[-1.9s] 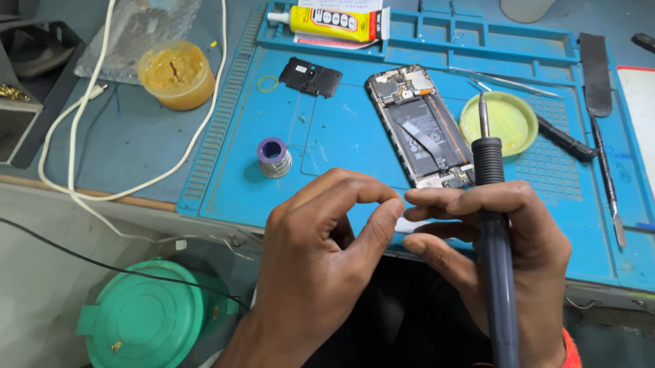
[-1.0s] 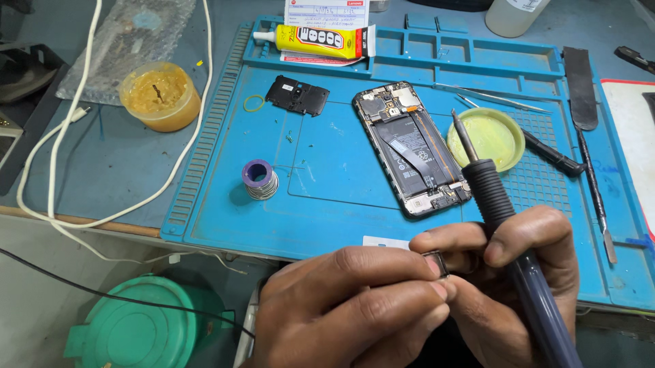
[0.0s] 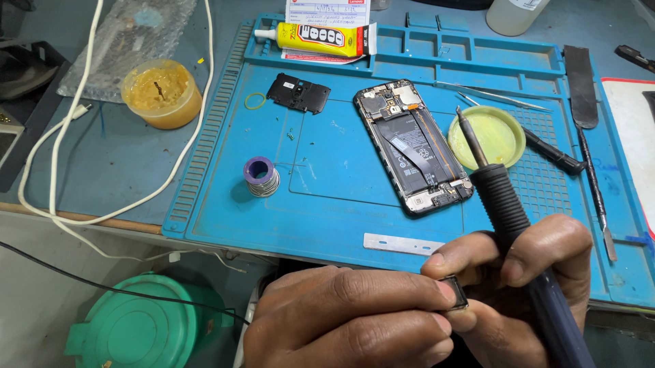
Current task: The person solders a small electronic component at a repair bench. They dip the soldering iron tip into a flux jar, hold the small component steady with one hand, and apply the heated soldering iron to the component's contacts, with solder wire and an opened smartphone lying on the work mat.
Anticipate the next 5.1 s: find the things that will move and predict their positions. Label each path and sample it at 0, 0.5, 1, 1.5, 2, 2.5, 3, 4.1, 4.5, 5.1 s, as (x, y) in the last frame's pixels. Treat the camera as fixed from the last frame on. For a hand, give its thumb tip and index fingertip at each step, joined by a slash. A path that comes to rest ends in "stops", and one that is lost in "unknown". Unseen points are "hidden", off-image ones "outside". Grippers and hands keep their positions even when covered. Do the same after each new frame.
soldering iron with dark blue handle: (525, 256) (527, 257) (527, 259) (525, 263) (481, 261) (464, 261) (474, 265) (430, 226) (483, 246) (509, 292)
small black and silver speaker component: (454, 292) (454, 295) (451, 299) (450, 306) (391, 264) (379, 254) (342, 226) (347, 226) stops
left hand: (447, 353)/(438, 335) (439, 360)/(440, 338) (447, 354)/(435, 338) (447, 333)/(421, 308) (392, 281)/(378, 248) (372, 258)/(368, 265) (343, 228)/(325, 234) (347, 237)/(334, 233) (353, 247)/(342, 240) (348, 257)/(341, 236)
right hand: (465, 307)/(519, 271) (466, 304)/(520, 281) (466, 310)/(525, 279) (456, 318)/(521, 285) (394, 283)/(448, 269) (385, 273)/(431, 262) (440, 246)/(452, 215) (371, 208)/(379, 191) (448, 238)/(460, 210) (477, 277)/(487, 265)

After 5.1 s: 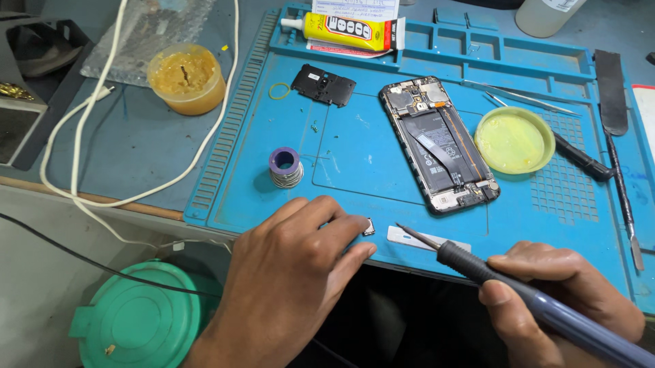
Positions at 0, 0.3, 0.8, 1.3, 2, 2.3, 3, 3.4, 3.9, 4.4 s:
soldering iron with dark blue handle: (527, 296) (504, 299) (499, 298) (503, 299) (501, 307) (483, 324) (473, 327) (478, 328) (478, 328) (515, 288)
left hand: (366, 253)/(360, 232) (366, 247)/(361, 234) (367, 241)/(359, 235) (367, 238)/(359, 232) (367, 237)/(359, 232) (368, 238)/(360, 232) (366, 237)/(359, 232) (367, 236)/(358, 233) (369, 238)/(362, 230) (371, 240)/(363, 232)
right hand: (494, 280)/(506, 268) (470, 284)/(478, 268) (465, 283)/(472, 267) (468, 281)/(476, 266) (460, 290)/(476, 266) (447, 303)/(464, 285) (433, 307)/(451, 290) (438, 309)/(457, 291) (439, 310)/(461, 293) (476, 281)/(487, 244)

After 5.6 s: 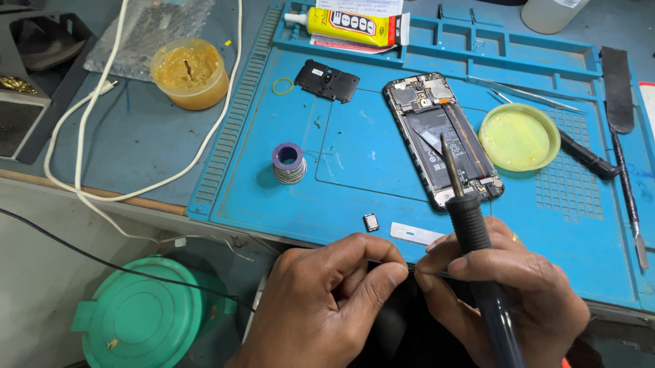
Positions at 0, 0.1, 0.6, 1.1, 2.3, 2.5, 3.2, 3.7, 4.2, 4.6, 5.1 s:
soldering iron with dark blue handle: (483, 276) (482, 272) (478, 265) (461, 264) (482, 275) (483, 286) (495, 288) (492, 290) (488, 290) (496, 287) (502, 285)
left hand: (399, 273)/(393, 267) (399, 274)/(393, 265) (391, 265)/(385, 256) (388, 264)/(385, 258) (366, 236)/(366, 223) stops
right hand: (417, 278)/(464, 259) (420, 276)/(462, 254) (412, 272)/(461, 244) (408, 266)/(443, 246) (451, 274)/(475, 234) (450, 276)/(468, 241) (458, 272)/(473, 248) (455, 276)/(470, 249) (451, 280)/(464, 255) (461, 277)/(474, 249) (461, 273)/(470, 250)

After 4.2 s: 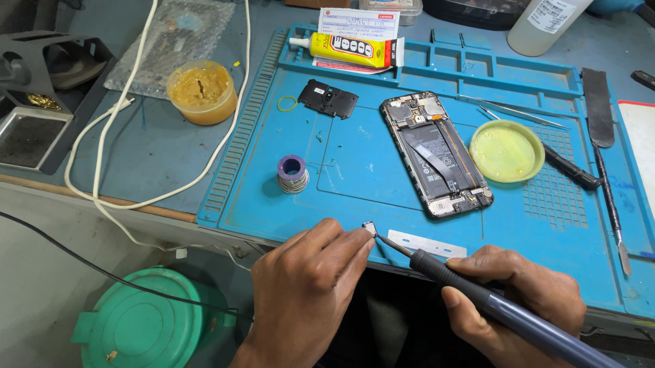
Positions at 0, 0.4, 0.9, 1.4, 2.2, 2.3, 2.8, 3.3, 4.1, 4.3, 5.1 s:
soldering iron with dark blue handle: (483, 297) (491, 294) (495, 291) (487, 301) (483, 303) (483, 303) (485, 302) (483, 302) (490, 300) (490, 300) (482, 303)

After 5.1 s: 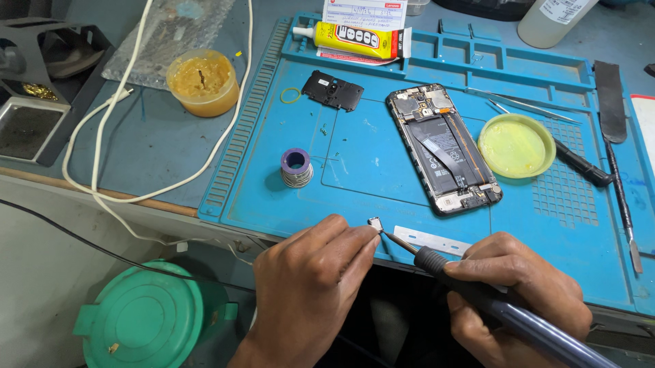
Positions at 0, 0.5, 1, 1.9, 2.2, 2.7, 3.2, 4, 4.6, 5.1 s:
soldering iron with dark blue handle: (488, 301) (526, 284) (545, 283) (535, 280) (526, 279) (523, 279) (518, 279) (526, 306) outside (551, 275)
small black and silver speaker component: (375, 224) (376, 226) (383, 233) (388, 233) (387, 233) (386, 232) (386, 233) (362, 230) (359, 227) (373, 227)
left hand: (374, 245)/(368, 235) (375, 247)/(372, 238) (380, 259)/(378, 242) (384, 262)/(383, 238) (382, 260)/(383, 239) (381, 261)/(381, 241) (377, 260)/(377, 245) (355, 244)/(351, 229) (350, 239)/(349, 230) (357, 232)/(351, 221)
right hand: (456, 289)/(457, 263) (493, 277)/(504, 248) (512, 276)/(534, 251) (505, 282)/(520, 253) (498, 281)/(510, 257) (497, 282)/(507, 257) (489, 281)/(499, 257) (517, 303)/(534, 277) outside (511, 274)/(521, 250)

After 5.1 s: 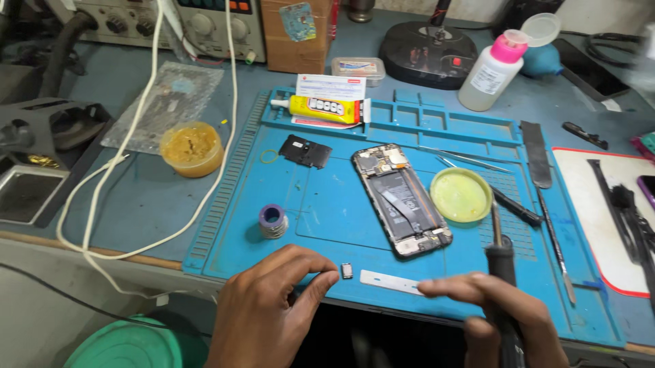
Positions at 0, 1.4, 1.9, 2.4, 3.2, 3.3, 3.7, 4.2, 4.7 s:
soldering iron with dark blue handle: (505, 309) (476, 299) (472, 319) (458, 321) (459, 322) (460, 321) (470, 334) (455, 340) (455, 343)
left hand: (332, 277)/(327, 266) (356, 280)/(347, 279) (356, 280)/(350, 271) (355, 280)/(348, 273) (355, 281)/(348, 271) (356, 280)/(347, 271) (357, 280)/(347, 272) (356, 280)/(347, 273) (353, 281)/(344, 278)
right hand: (472, 310)/(478, 286) (457, 296)/(473, 266) (440, 302)/(450, 289) (424, 308)/(435, 292) (427, 308)/(437, 294) (428, 308)/(438, 292) (438, 316)/(450, 300) (422, 322)/(437, 304) (422, 321)/(437, 307)

